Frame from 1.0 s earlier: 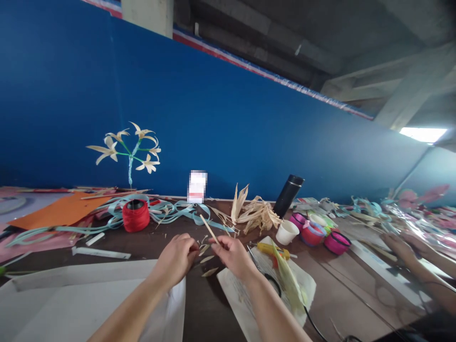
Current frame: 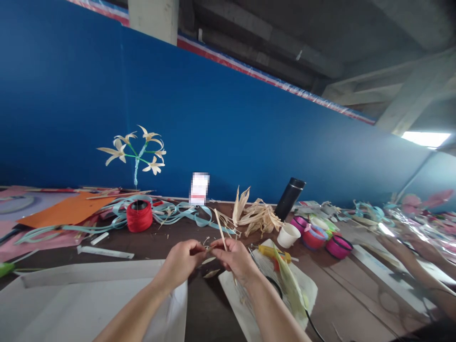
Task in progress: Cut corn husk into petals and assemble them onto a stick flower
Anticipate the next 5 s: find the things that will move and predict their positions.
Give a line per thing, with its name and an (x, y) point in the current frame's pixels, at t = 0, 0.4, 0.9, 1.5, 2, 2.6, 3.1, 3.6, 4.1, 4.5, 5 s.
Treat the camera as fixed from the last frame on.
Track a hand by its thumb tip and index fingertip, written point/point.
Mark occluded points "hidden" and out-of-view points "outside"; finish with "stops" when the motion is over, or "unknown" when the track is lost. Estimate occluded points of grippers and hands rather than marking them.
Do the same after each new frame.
thin wooden stick: (221, 231) (221, 230) (221, 228) (201, 240) (198, 239) (197, 237) (205, 233) (203, 233) (202, 236) (221, 227) (200, 240)
corn husk petal: (208, 249) (210, 248) (209, 241) (206, 237) (199, 243) (199, 243) (202, 240) (202, 235) (202, 242) stops
left hand: (208, 252)/(207, 255) (209, 252)/(209, 254) (208, 244)/(206, 250) (204, 240)/(203, 246) stops
right hand: (213, 249)/(212, 247) (215, 245)/(214, 249) (221, 236)/(214, 240) (208, 248)/(202, 240) (215, 254)/(200, 238) (215, 257)/(201, 236) (223, 251)/(211, 231) (209, 244)/(207, 231) (213, 248)/(204, 236) (227, 241)/(220, 225) (206, 248)/(201, 238)

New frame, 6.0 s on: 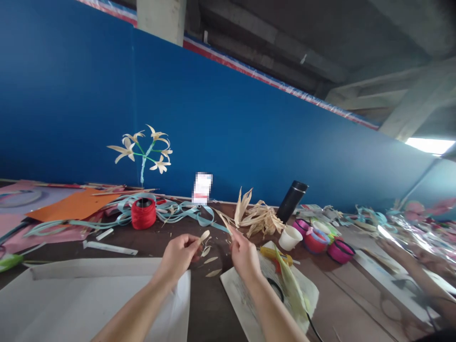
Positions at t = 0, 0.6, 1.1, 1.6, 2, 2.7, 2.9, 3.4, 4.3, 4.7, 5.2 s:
thin wooden stick: (228, 228) (221, 239) (214, 246) (216, 240) (217, 242) (221, 231) (221, 231) (222, 230) (201, 240) (203, 240) (203, 237)
corn husk petal: (204, 236) (204, 249) (205, 251) (205, 251) hidden hidden hidden hidden hidden hidden hidden
corn husk petal: (210, 260) (210, 260) (210, 260) (214, 254) (213, 254) (212, 248) (212, 247) (214, 244) (207, 238) (207, 242) (205, 244)
left hand: (204, 240)/(203, 245) (199, 249)/(196, 255) (197, 246)/(199, 245) (202, 249)/(206, 249) (209, 254)/(214, 256) (214, 250)/(213, 254) (213, 249)/(212, 254) (211, 245)/(210, 251) (208, 243)/(209, 244) (208, 242)/(208, 247) (209, 242)/(204, 248)
right hand: (236, 240)/(229, 226) (227, 245)/(226, 254) (218, 259)/(219, 260) (222, 255)/(223, 260) (220, 254)/(222, 262) (216, 246)/(215, 251) (216, 245)/(212, 249) (216, 247)/(215, 250) (211, 249)/(206, 238) (212, 249)/(206, 239) (221, 254)/(207, 236)

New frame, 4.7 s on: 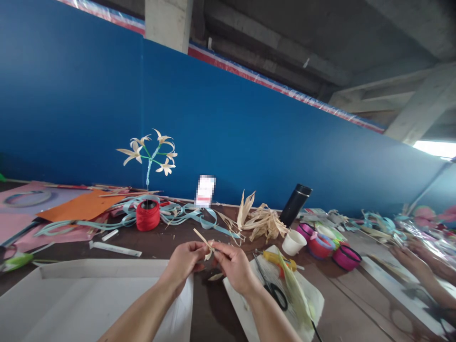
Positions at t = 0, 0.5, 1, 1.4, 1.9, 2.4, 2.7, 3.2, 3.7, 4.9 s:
thin wooden stick: (206, 242) (206, 239) (221, 227) (206, 242) (209, 238) (205, 243) (206, 242) (223, 229) (206, 244) (227, 232)
right hand: (215, 252)/(209, 242) (224, 257)/(210, 239) (230, 243)/(224, 231) (213, 252)/(206, 245) (224, 253)/(213, 237) (215, 250)/(212, 236) (216, 253)/(209, 240) (233, 247)/(225, 231) (215, 252)/(209, 241) (236, 245)/(228, 230)

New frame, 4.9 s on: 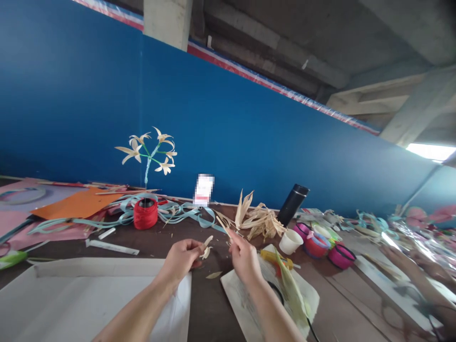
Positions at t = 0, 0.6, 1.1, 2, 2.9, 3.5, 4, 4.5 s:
thin wooden stick: (226, 231) (222, 243) (215, 253) (223, 242) (222, 234) (216, 234) (206, 242) (205, 237)
corn husk petal: (208, 241) (206, 251) (206, 251) hidden hidden hidden hidden hidden
corn husk petal: (213, 276) (213, 276) (213, 276) (217, 261) (213, 250) (209, 239) (209, 242) (207, 243)
left hand: (207, 245)/(206, 249) (199, 250)/(198, 257) (197, 247)/(201, 248) (211, 259)/(210, 263) (215, 251)/(213, 258) (208, 241)/(207, 248) (208, 242)/(206, 250) (207, 246)/(204, 249)
right hand: (235, 244)/(227, 229) (226, 260)/(227, 264) (224, 276)/(224, 275) (223, 261)/(222, 260) (217, 250)/(218, 253) (223, 241)/(214, 240) (213, 251)/(207, 240) (224, 256)/(210, 236)

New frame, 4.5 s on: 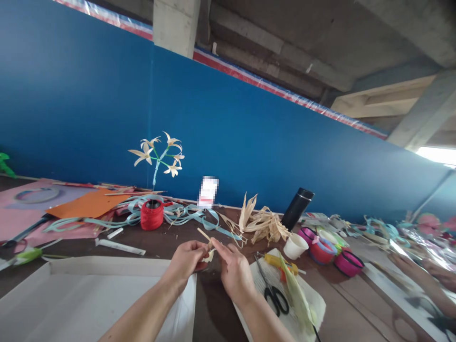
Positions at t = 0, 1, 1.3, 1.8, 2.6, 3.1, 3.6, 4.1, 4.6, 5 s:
thin wooden stick: (209, 239) (210, 243) (225, 230) (210, 245) (227, 234) (209, 247) (220, 237) (208, 245) (210, 247) (212, 242)
right hand: (227, 258)/(214, 238) (220, 254)/(211, 242) (232, 246)/(226, 232) (215, 253)/(209, 245) (230, 242)/(227, 232) (216, 253)/(210, 244) (229, 250)/(220, 236) (215, 253)/(209, 243) (215, 254)/(209, 244) (223, 252)/(215, 239)

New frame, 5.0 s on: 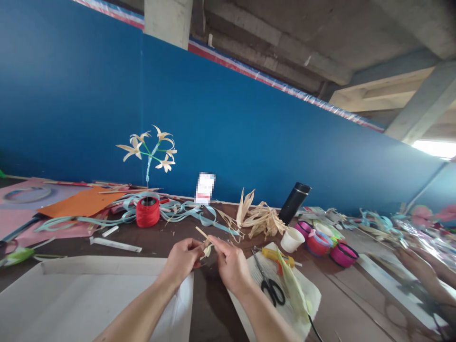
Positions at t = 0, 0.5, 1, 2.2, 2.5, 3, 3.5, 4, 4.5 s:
thin wooden stick: (207, 237) (200, 241) (204, 242) (212, 259) stops
corn husk petal: (207, 243) (205, 236) (206, 240) (202, 234) (207, 233) (206, 239) stops
black-handled scissors: (266, 280) (266, 280) (266, 280) (266, 280) (266, 280) (266, 280) (266, 280) (266, 282) (253, 271)
left hand: (206, 247)/(205, 251) (204, 238)/(204, 244) (208, 241)/(206, 244) (203, 237)/(201, 241) (207, 238)/(205, 243) stops
right hand: (220, 247)/(212, 235) (212, 247)/(206, 238) (212, 250)/(207, 238) (226, 235)/(220, 232) (210, 233)/(207, 234) (207, 237)/(205, 241) (271, 269)/(268, 269) (277, 296)/(269, 279) (255, 280)/(250, 264)

